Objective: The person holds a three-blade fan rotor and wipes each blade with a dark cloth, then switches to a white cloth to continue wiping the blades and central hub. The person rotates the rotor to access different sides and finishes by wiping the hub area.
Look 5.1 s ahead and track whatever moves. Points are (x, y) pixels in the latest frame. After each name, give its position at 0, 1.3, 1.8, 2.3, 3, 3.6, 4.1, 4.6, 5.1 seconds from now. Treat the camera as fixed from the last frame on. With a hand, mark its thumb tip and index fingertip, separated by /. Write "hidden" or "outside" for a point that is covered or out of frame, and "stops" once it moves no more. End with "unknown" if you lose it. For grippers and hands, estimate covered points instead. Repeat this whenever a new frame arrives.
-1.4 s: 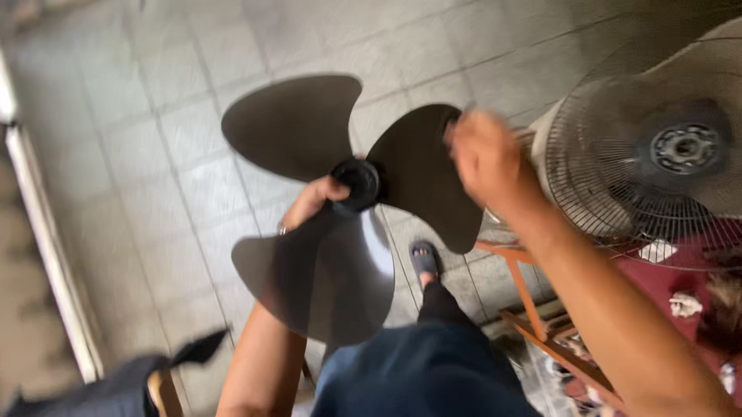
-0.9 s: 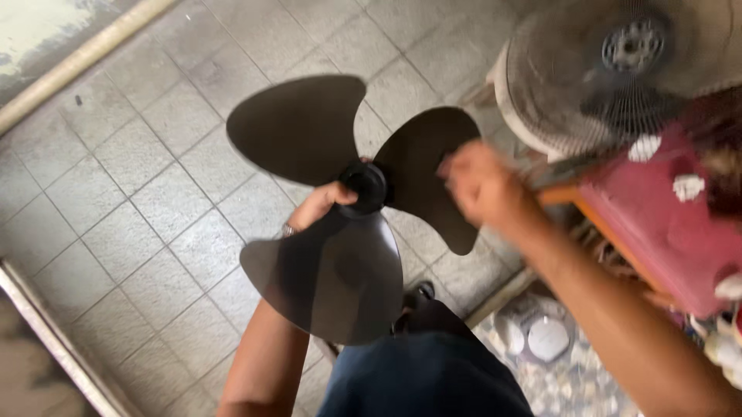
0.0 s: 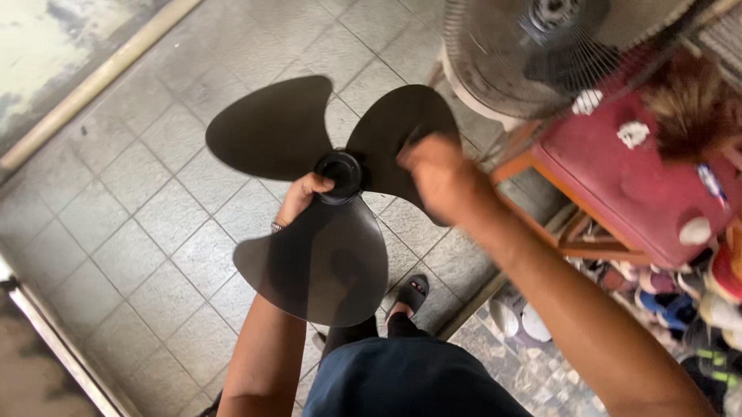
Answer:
black three-blade fan rotor: (337, 176) (254, 171) (259, 165) (263, 158) (236, 156) (231, 146) (235, 152) (237, 155) (236, 163)
small dark cloth: (413, 141) (225, 137) (175, 57) (163, 57) (202, 35) (185, 27) (154, 76) (153, 104) (142, 69)
left hand: (325, 182)/(333, 180) (250, 172)/(253, 164) (260, 170)/(257, 160) (262, 165)/(250, 154) (239, 186)/(253, 194) (157, 121)/(144, 122) (178, 119)/(182, 123) (179, 125)/(184, 128) (180, 130)/(185, 133)
right hand: (420, 152)/(411, 148) (226, 126)/(220, 128) (192, 70)/(184, 71) (181, 55)/(170, 53) (195, 26)/(186, 27) (179, 23)/(169, 21) (179, 84)/(165, 86) (169, 103)/(165, 105) (163, 83)/(158, 89)

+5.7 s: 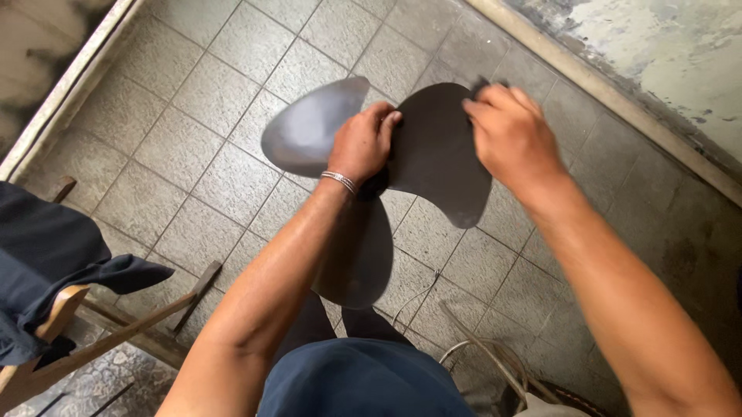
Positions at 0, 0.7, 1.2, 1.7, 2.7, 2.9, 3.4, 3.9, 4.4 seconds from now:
black three-blade fan rotor: (371, 181) (372, 185) (364, 175) (370, 172) (371, 172) (373, 175) (373, 180) (354, 168) (369, 171)
small dark cloth: (481, 89) (477, 90) (486, 136) (443, 157) (472, 124) (452, 109) (416, 146) (492, 156) (522, 143)
left hand: (398, 115)/(394, 113) (402, 119)/(399, 119) (384, 100)/(380, 103) (386, 98)/(384, 102) (386, 94)/(382, 99) (390, 97)/(385, 103) (387, 101)/(384, 106) (355, 88)/(352, 95) (380, 112)/(383, 129)
right hand: (473, 122)/(462, 116) (479, 115)/(472, 114) (475, 171)/(468, 166) (438, 193)/(431, 182) (460, 164)/(449, 150) (435, 158)/(425, 148) (425, 174)/(417, 165) (490, 185)/(488, 170) (519, 151)/(531, 122)

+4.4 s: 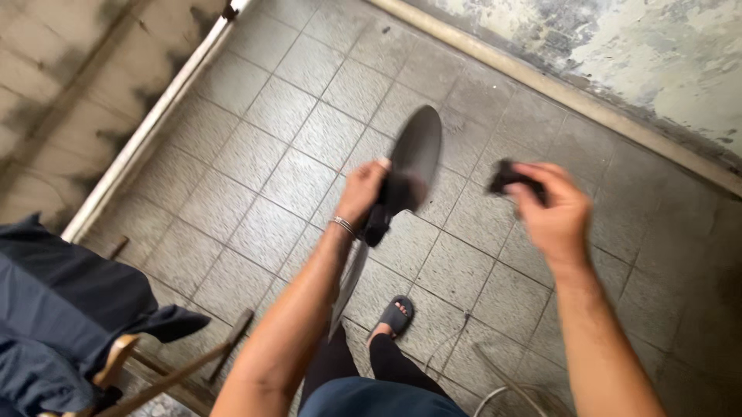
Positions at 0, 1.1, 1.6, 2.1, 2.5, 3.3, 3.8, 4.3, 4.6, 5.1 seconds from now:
black three-blade fan rotor: (380, 214) (390, 211) (389, 214) (388, 218) (379, 225) (352, 216) (340, 222) (337, 224) (367, 254) (337, 220)
small dark cloth: (510, 180) (487, 188) (441, 168) (441, 141) (430, 128) (470, 161) (475, 192) (459, 194) (440, 166) (464, 190)
left hand: (386, 162)/(390, 177) (392, 222)/(383, 213) (393, 211)/(386, 209) (390, 213)/(380, 204) (380, 220)/(374, 215) (353, 214)/(349, 212) (339, 215)/(327, 196) (341, 223)/(335, 237) (371, 256)/(365, 230) (339, 218)/(337, 206)
right hand: (508, 187)/(515, 162) (492, 164)/(491, 155) (429, 182)/(426, 177) (439, 173)/(428, 157) (425, 168)/(415, 147) (471, 179)/(465, 161) (490, 192)/(486, 169) (464, 184)/(461, 175) (447, 149)/(444, 141) (468, 176)/(462, 171)

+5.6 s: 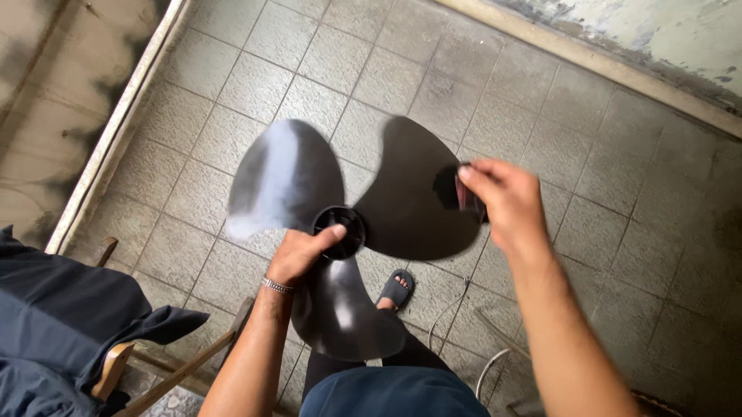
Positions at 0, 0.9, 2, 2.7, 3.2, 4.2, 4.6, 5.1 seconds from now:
black three-blade fan rotor: (339, 232) (374, 235) (371, 236) (376, 217) (375, 209) (371, 202) (379, 213) (374, 218)
small dark cloth: (463, 190) (459, 166) (470, 157) (407, 225) (428, 205) (424, 210) (431, 150) (410, 179)
left hand: (337, 227)/(328, 213) (370, 216)/(361, 232) (374, 217)/(369, 200) (371, 199)/(365, 192) (370, 189)/(358, 223) (360, 181)/(368, 200) (372, 191)/(372, 197) (371, 199)/(369, 190)
right hand: (464, 172)/(460, 166) (464, 147)/(461, 149) (462, 172)/(462, 160) (422, 219)/(419, 215) (420, 230)/(414, 220) (430, 213)/(429, 209) (430, 190)/(415, 175) (433, 199)/(417, 186)

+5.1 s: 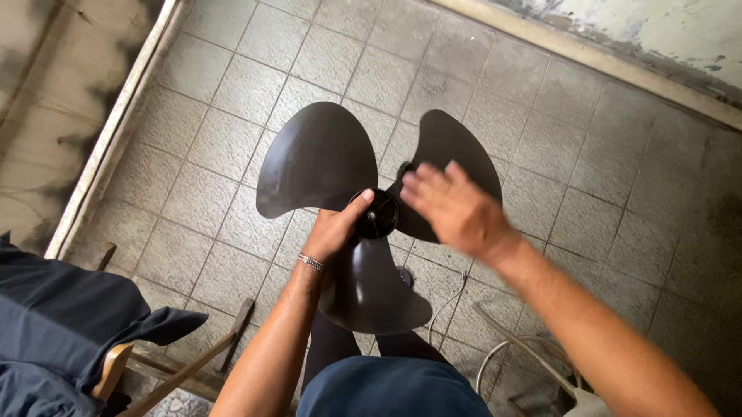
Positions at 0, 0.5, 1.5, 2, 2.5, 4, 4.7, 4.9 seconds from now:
black three-blade fan rotor: (373, 213) (358, 204) (388, 192) (401, 202) (402, 215) (416, 196) (424, 198) (429, 201)
small dark cloth: (407, 173) (474, 153) (426, 188) (449, 118) (462, 169) (440, 161) (465, 145) (488, 135)
left hand: (369, 194)/(367, 186) (345, 185)/(347, 188) (368, 172)/(384, 183) (392, 186)/(388, 207) (408, 197)/(403, 188) (402, 189)/(396, 216) (408, 186)/(397, 209) (414, 190)/(403, 206)
right hand: (431, 191)/(414, 178) (473, 168)/(479, 144) (446, 191)/(440, 189) (456, 159)/(442, 143) (461, 186)/(458, 179) (443, 193)/(433, 166) (476, 167)/(463, 152) (490, 157)/(478, 138)

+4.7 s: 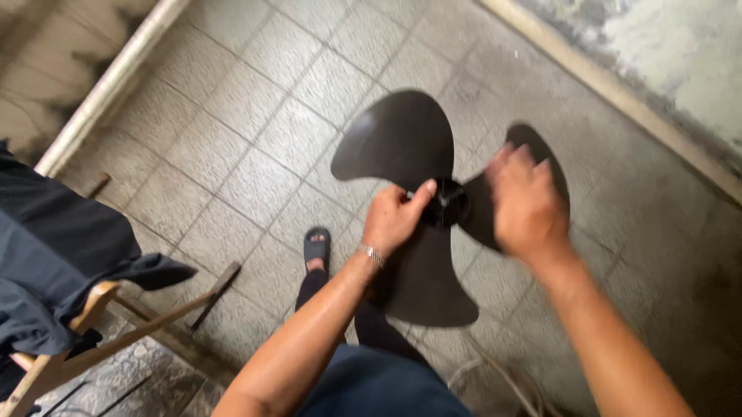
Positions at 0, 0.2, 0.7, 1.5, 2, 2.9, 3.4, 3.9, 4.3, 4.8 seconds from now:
black three-blade fan rotor: (442, 203) (447, 207) (442, 224) (465, 150) (442, 192) (461, 229) (449, 225) (454, 220) (440, 221) (451, 224)
small dark cloth: (501, 160) (526, 156) (579, 169) (486, 218) (498, 173) (452, 102) (426, 115) (451, 102) (414, 129) (468, 118)
left hand: (430, 187)/(411, 207) (435, 192)/(418, 206) (440, 210)/(424, 208) (456, 224)/(426, 154) (411, 190)/(434, 197) (432, 236)/(426, 252) (428, 232)/(425, 245) (432, 236)/(428, 244) (429, 229)/(431, 228) (427, 236)/(431, 221)
right hand: (506, 185)/(498, 167) (523, 179)/(515, 157) (574, 163)/(566, 149) (472, 209)/(480, 212) (494, 170)/(494, 144) (450, 110)/(446, 97) (431, 129)/(430, 115) (446, 114)/(445, 102) (424, 129)/(423, 118) (458, 115)/(461, 105)

